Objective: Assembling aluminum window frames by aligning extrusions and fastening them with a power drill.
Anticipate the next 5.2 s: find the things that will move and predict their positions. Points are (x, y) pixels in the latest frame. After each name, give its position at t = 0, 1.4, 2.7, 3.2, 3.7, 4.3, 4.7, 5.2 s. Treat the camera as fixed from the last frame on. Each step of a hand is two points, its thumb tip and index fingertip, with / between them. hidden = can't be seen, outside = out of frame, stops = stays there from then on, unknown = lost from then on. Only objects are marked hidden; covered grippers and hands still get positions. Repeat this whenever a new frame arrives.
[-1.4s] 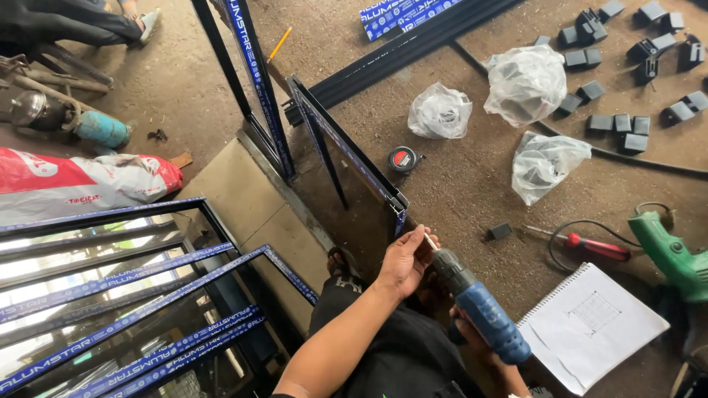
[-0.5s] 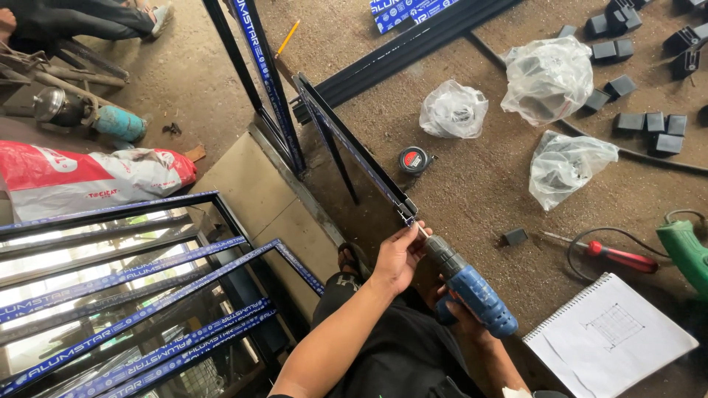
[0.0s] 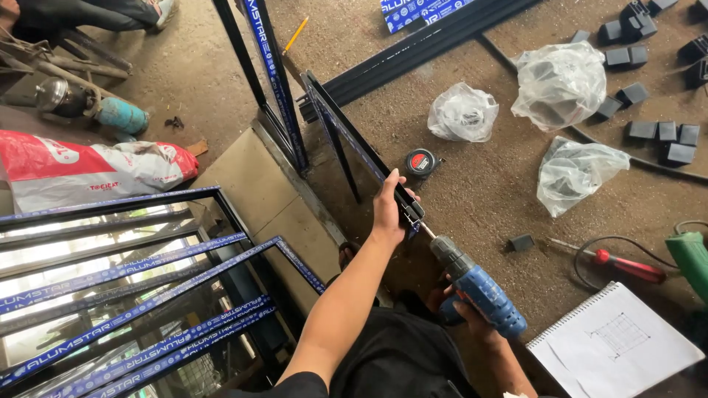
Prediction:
blue cordless drill: (485, 296) (440, 321) (432, 308) (442, 309) (448, 312) (515, 234) (518, 227) (518, 227)
three-sided black aluminum frame with blue tape: (363, 149) (341, 164) (334, 158) (336, 156) (344, 157) (320, 176) (308, 217) (253, 268)
left hand: (397, 173)/(409, 184) (376, 205)/(383, 217) (369, 198)/(377, 209) (374, 196)/(388, 220) (378, 188)/(388, 203) (343, 188)/(352, 191) (223, 193)/(261, 201) (239, 175)/(250, 177)
right hand: (454, 304)/(449, 285) (447, 303)/(437, 288) (443, 285)/(429, 271) (456, 290)/(438, 271) (462, 293)/(443, 270) (510, 256)/(514, 211) (371, 261)/(377, 271) (305, 289)/(316, 296)

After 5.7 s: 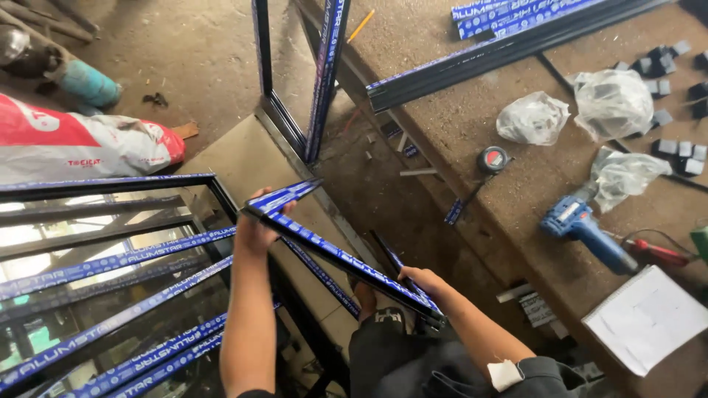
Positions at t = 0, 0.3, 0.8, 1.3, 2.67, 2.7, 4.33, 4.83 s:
three-sided black aluminum frame with blue tape: (343, 265) (302, 304) (381, 289) (414, 257) (418, 206) (418, 205) hidden hidden
small black plastic corner block: (666, 148) (666, 148) (666, 148) (666, 148) (666, 148) (666, 148) (655, 158) (645, 126)
left hand: (262, 196)/(270, 194) (177, 262)/(201, 255) (227, 339)/(187, 313) (325, 149)/(299, 141) (406, 156)/(400, 146) (406, 155)/(400, 145) (655, 169)/(663, 150) (651, 112)/(652, 122)
right hand: (396, 278)/(405, 281) (381, 279)/(388, 277) (414, 209)/(420, 147) (477, 185)/(504, 160) (473, 239)/(484, 242) (471, 241)/(482, 245) unknown

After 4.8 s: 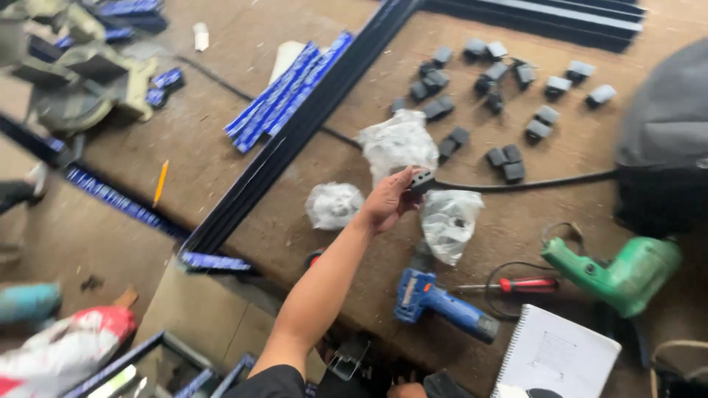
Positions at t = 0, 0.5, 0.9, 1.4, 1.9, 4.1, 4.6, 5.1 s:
three-sided black aluminum frame with blue tape: hidden (289, 326) (179, 304) (179, 304) (179, 304) (179, 304) (179, 304) outside
short black aluminum rail with blue tape: (271, 91) (271, 91) (271, 91) (271, 91) (271, 91) (282, 107) (241, 139) (236, 309)
slim short black aluminum rail with blue tape: hidden hidden hidden hidden (298, 106) (323, 157) stops
small black plastic corner block: (419, 181) (282, 314) (325, 304) (416, 241) stops
left hand: (412, 169)/(426, 171) (263, 318)/(275, 305) (316, 303)/(317, 304) (373, 256)/(366, 237) (275, 343)/(280, 337) unknown

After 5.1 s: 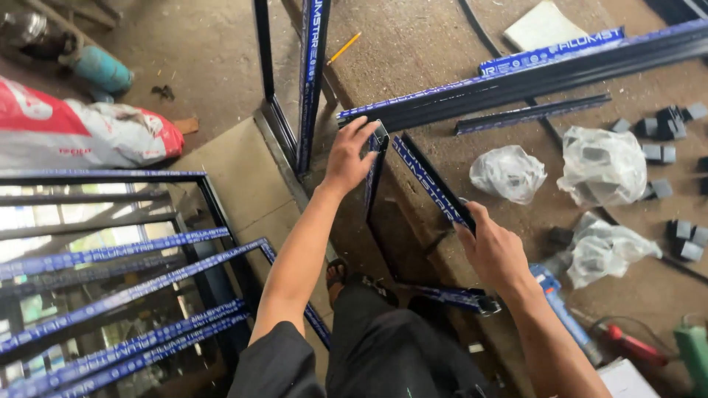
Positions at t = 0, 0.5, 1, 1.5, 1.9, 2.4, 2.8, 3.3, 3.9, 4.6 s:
three-sided black aluminum frame with blue tape: (382, 252) (369, 242) (402, 243) (410, 264) (412, 275) (415, 284) (402, 286) (375, 265) (373, 260) (382, 258)
short black aluminum rail with blue tape: (437, 188) (422, 190) (426, 197) (433, 220) (434, 221) (434, 221) (432, 222) (428, 215) (427, 218) (421, 229)
left hand: (373, 154)/(376, 125) (388, 152)/(393, 134) (391, 140)/(393, 133) (389, 139)/(391, 135) (391, 137)/(390, 134) (393, 136)/(391, 132) (393, 137)/(390, 132) (397, 133)/(387, 113) (401, 139)/(392, 120) (378, 165)/(389, 141)
right hand: (460, 230)/(469, 208) (442, 231)/(450, 205) (434, 232)/(447, 206) (471, 307)/(490, 291) (470, 302)/(486, 292) (472, 304)/(491, 293) (488, 294)/(494, 287) (459, 238)/(488, 229) (425, 222)/(461, 216) (465, 275)/(470, 285)

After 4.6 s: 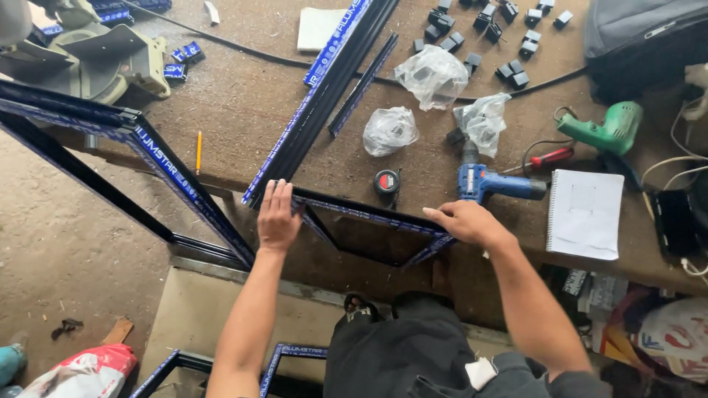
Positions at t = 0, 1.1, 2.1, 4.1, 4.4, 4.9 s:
three-sided black aluminum frame with blue tape: (367, 258) (356, 215) (360, 211) (333, 204) (334, 200) (347, 199)
short black aluminum rail with blue tape: (371, 213) (356, 212) (362, 209) (329, 206) (334, 203) (347, 203)
small black plastic corner block: (472, 60) (472, 60) (500, 58) (471, 30) (478, 20) hidden
left hand: (301, 203)/(292, 181) (294, 210)/(280, 192) (374, 245)/(364, 245) (400, 222)/(375, 224) (404, 222)/(380, 221) (420, 217)/(394, 228)
right hand: (423, 213)/(434, 215) (447, 206)/(433, 190) (510, 72)/(507, 51) (475, 31)/(478, 27) (482, 20)/(479, 18) (461, 45)/(463, 41)

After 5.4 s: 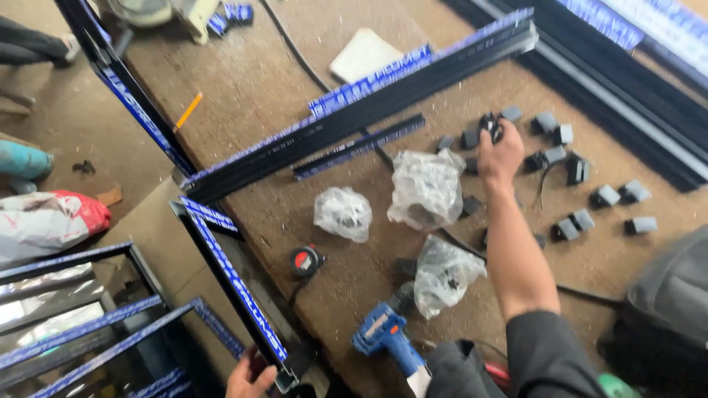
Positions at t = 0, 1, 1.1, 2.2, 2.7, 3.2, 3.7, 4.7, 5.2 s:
small black plastic guide block: (491, 128) (321, 372) (301, 374) (280, 391) (291, 385) (291, 380) stops
left hand: (273, 368)/(265, 340) (249, 374)/(231, 343) (238, 370)/(235, 353) outside/(275, 391) outside/(283, 392) outside/(284, 397) outside outside outside
right hand: (482, 134)/(496, 123) (331, 377)/(333, 379) (306, 389)/(313, 380) outside outside/(287, 397) (456, 284)/(452, 275) (459, 292)/(456, 280) (471, 316)/(476, 305) (467, 329)/(473, 316)

